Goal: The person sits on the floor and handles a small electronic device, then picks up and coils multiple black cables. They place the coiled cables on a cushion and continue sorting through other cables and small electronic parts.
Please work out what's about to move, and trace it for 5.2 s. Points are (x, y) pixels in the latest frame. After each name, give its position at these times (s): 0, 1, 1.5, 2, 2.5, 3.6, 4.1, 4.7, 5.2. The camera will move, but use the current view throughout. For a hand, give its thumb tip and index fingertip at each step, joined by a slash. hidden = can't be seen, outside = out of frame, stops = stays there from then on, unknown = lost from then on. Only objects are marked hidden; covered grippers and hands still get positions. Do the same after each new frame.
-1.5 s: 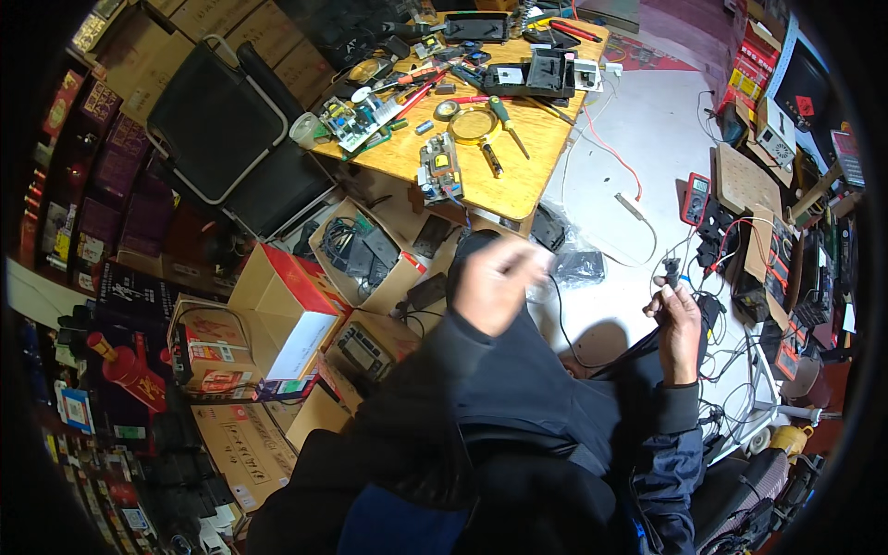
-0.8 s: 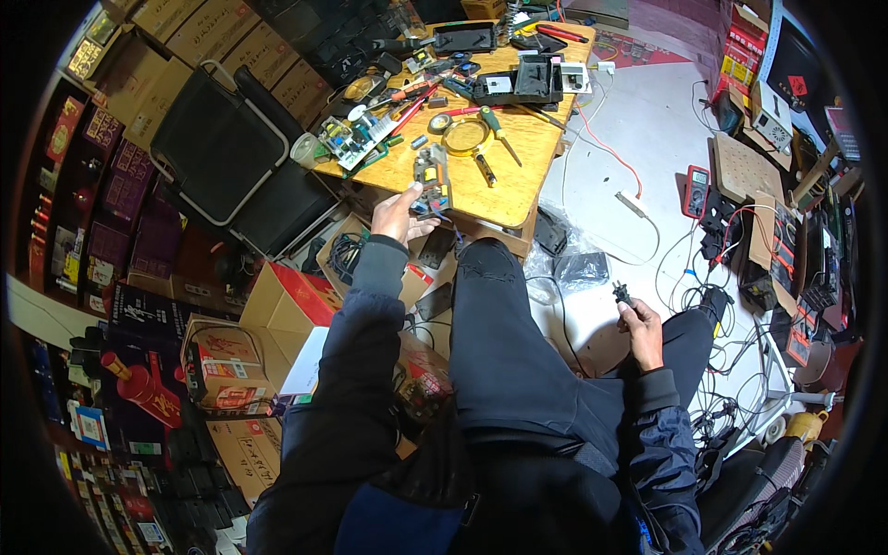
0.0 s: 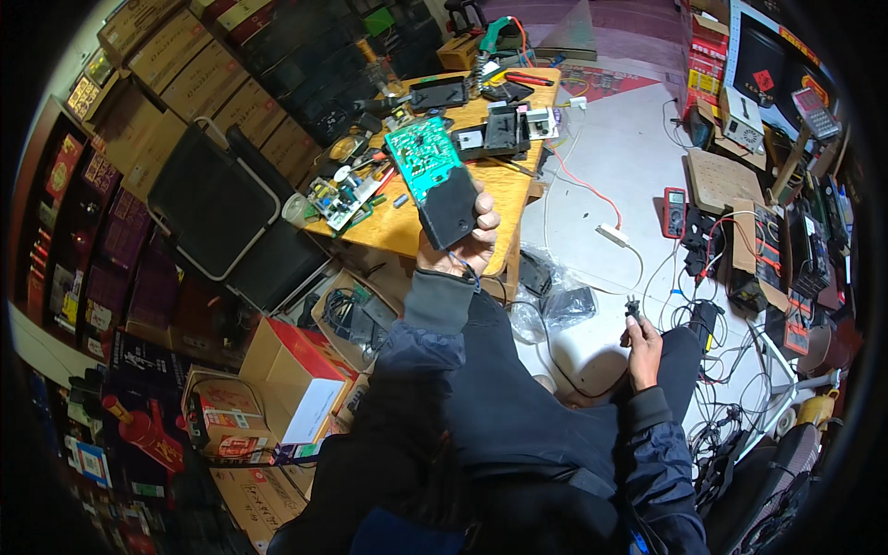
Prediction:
circuit board with yellow transformer: (433, 180) (587, 250) (578, 251) (610, 281) (617, 297) stops
thin black power cord with plug: (594, 395) (587, 399) (582, 400) (589, 398) (590, 393) (596, 379) stops
left hand: (434, 195)/(474, 183) (577, 262)/(609, 270) (569, 263)/(601, 275) (586, 280)/(595, 284) (603, 311)/(603, 302) (609, 318)/(605, 314) (611, 318)/(605, 315) (610, 317)/(604, 315) (602, 316)/(603, 310)
right hand: (631, 320)/(625, 323) (652, 316)/(641, 319) (650, 317)/(640, 319) (642, 322)/(636, 318) (625, 329)/(631, 321) (631, 326)/(634, 321) stops

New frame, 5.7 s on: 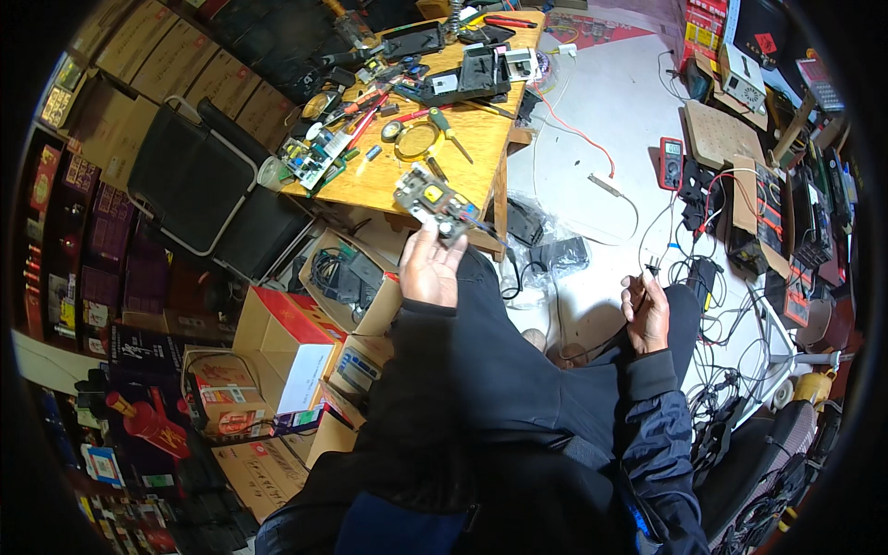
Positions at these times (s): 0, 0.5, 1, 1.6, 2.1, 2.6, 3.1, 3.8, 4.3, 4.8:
circuit board with yellow transformer: (436, 203) (435, 192) (440, 185) stops
thin black power cord with plug: (583, 354) (595, 352) (599, 351) (591, 249) (596, 248) (615, 266) (575, 193) (543, 208) stops
left hand: (423, 225)/(435, 219) (427, 204)/(441, 221) (454, 223)/(472, 242) (596, 252)/(595, 238) (563, 254)/(563, 247) (575, 298)/(581, 287) (548, 287)/(552, 292) (568, 292)/(569, 295) (565, 297)/(562, 307) (574, 297)/(565, 312)
right hand: (649, 274)/(638, 278) (648, 275)/(638, 278) (646, 281)/(639, 282) (601, 266)/(603, 243) (597, 270)/(585, 246) (606, 261)/(607, 280) (584, 240)/(582, 223) (596, 293)/(597, 311) (596, 302)/(601, 308) (604, 292)/(613, 303)

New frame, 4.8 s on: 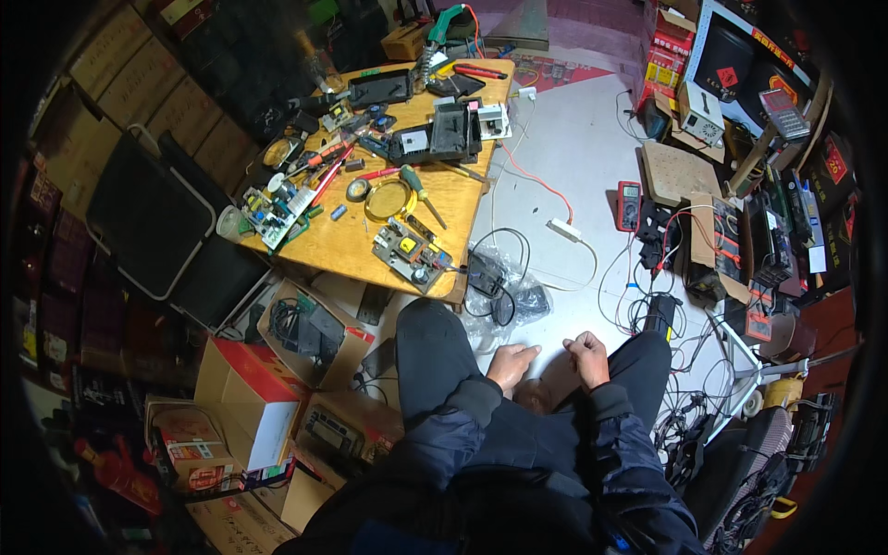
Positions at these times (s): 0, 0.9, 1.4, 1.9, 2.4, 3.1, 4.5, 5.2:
left hand: (539, 348)/(531, 363) (540, 347)/(531, 363) (542, 345)/(531, 364) (543, 345)/(532, 363) (542, 345)/(531, 364) (542, 337)/(526, 355) (518, 352)/(500, 362) (517, 336)/(517, 349)
right hand: (568, 341)/(578, 351) (569, 338)/(571, 349) (569, 338)/(572, 349) (570, 339)/(571, 350) (570, 338)/(572, 349) (528, 410)/(524, 405) (512, 421)/(512, 415) (516, 407)/(518, 403)

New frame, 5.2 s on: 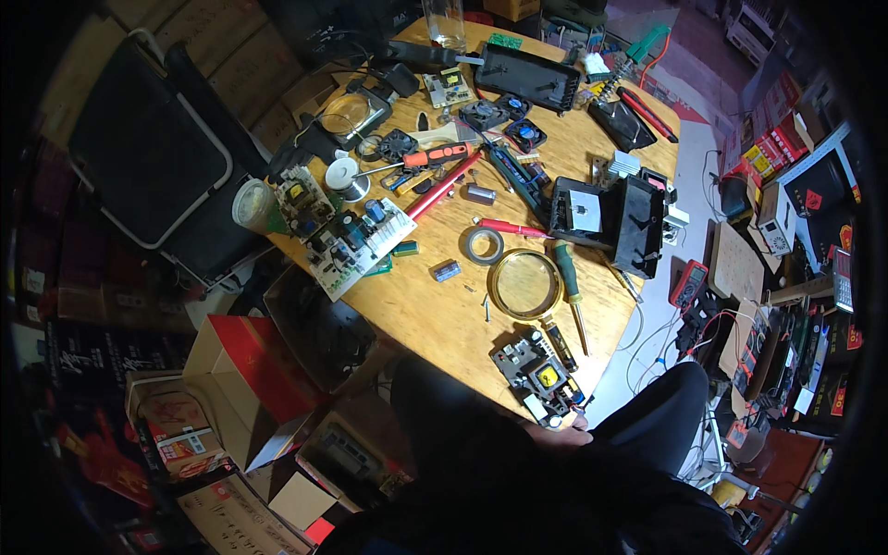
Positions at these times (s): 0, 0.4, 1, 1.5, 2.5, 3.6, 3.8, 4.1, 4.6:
thin black power cord with plug: (590, 406) (590, 406) (590, 406) (590, 406) (570, 363) (539, 339) (546, 338) (562, 315) (576, 324)
left hand: (583, 438)/(574, 442) (554, 410)/(542, 415) (479, 421)/(479, 432) (573, 448)/(566, 458) (569, 386)/(560, 372) (548, 354)/(544, 360) (556, 321)/(550, 316) (584, 306)/(565, 287) (632, 320)/(618, 300)
right hand: (529, 453)/(530, 446) (540, 427)/(541, 420) (596, 415)/(592, 414) (589, 392)/(586, 380) (555, 395)/(557, 374) (571, 393)/(569, 381) (584, 404)/(580, 391) (599, 429)/(597, 412) (671, 506)/(674, 498)

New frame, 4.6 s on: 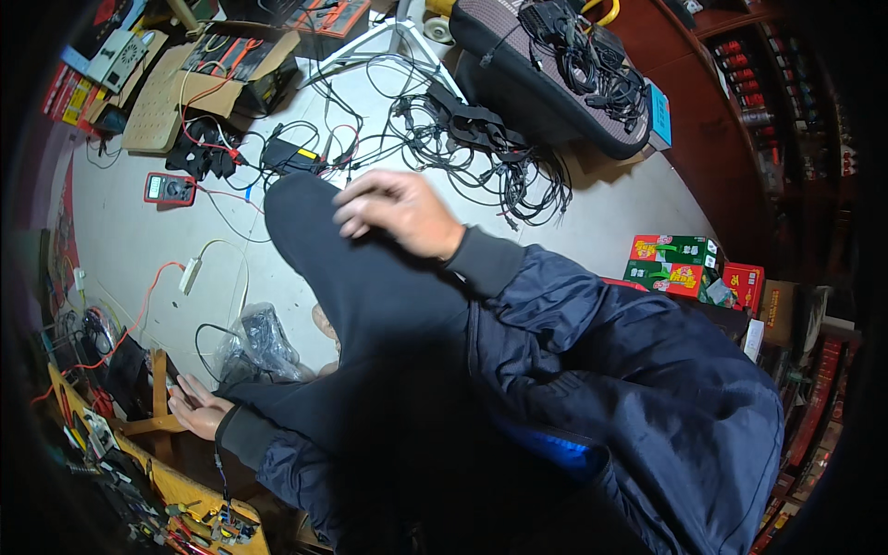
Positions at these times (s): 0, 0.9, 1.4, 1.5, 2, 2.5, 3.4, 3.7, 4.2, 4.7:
black strap harness: (472, 122) (463, 118) (462, 123) (462, 115) (436, 94) outside (370, 26) stops
left hand: (169, 397)/(170, 389) (197, 405)/(198, 385) (188, 461)/(188, 440) (185, 449)/(186, 427) (186, 404)/(189, 384) (199, 437)/(200, 416) (153, 426)/(156, 421) (151, 453)/(151, 448) (146, 445)/(154, 436) (57, 325)/(62, 280)
right hand: (362, 208)/(347, 205) (480, 141)/(477, 135) (480, 142)/(489, 129) (488, 132)/(495, 121) (464, 107)/(453, 96) (380, 1)/outside (500, 232)/(507, 215) (495, 215)/(501, 202) (493, 208)/(495, 203) (480, 224)/(484, 219)

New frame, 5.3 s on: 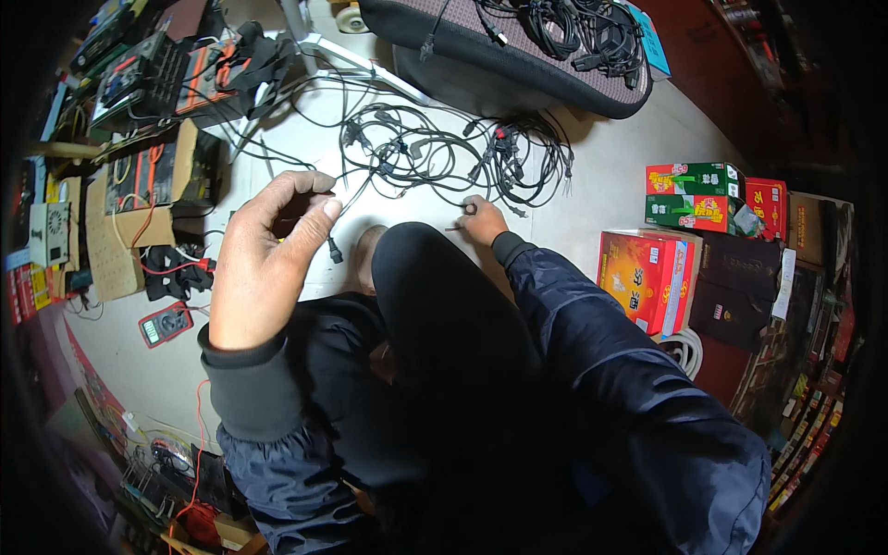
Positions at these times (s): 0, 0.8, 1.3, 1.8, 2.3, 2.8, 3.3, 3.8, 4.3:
coiled black cable bundle with red connector: (524, 157) (526, 158) (509, 162) (491, 166) (490, 177) stops
thick black power cable with plug: (437, 164) (394, 117) (394, 117) (394, 117) (393, 162) (387, 156) (565, 108) (599, 292) (648, 324)
left hand: (337, 206)/(331, 194) (274, 275)/(266, 264) (284, 258)/(271, 245) (283, 248)/(271, 248) (274, 243)/(270, 247) (269, 235)/(265, 234) (292, 209)/(288, 210) (456, 127)/(480, 118) (272, 169)/(314, 126)
right hand: (460, 220)/(465, 204) (515, 140)/(525, 138) (488, 137)/(492, 147) (462, 172)/(472, 160) (412, 171)/(414, 150) (426, 167)/(436, 160) (505, 114)/(511, 105) (515, 165)/(496, 137) (659, 137)/(649, 109)

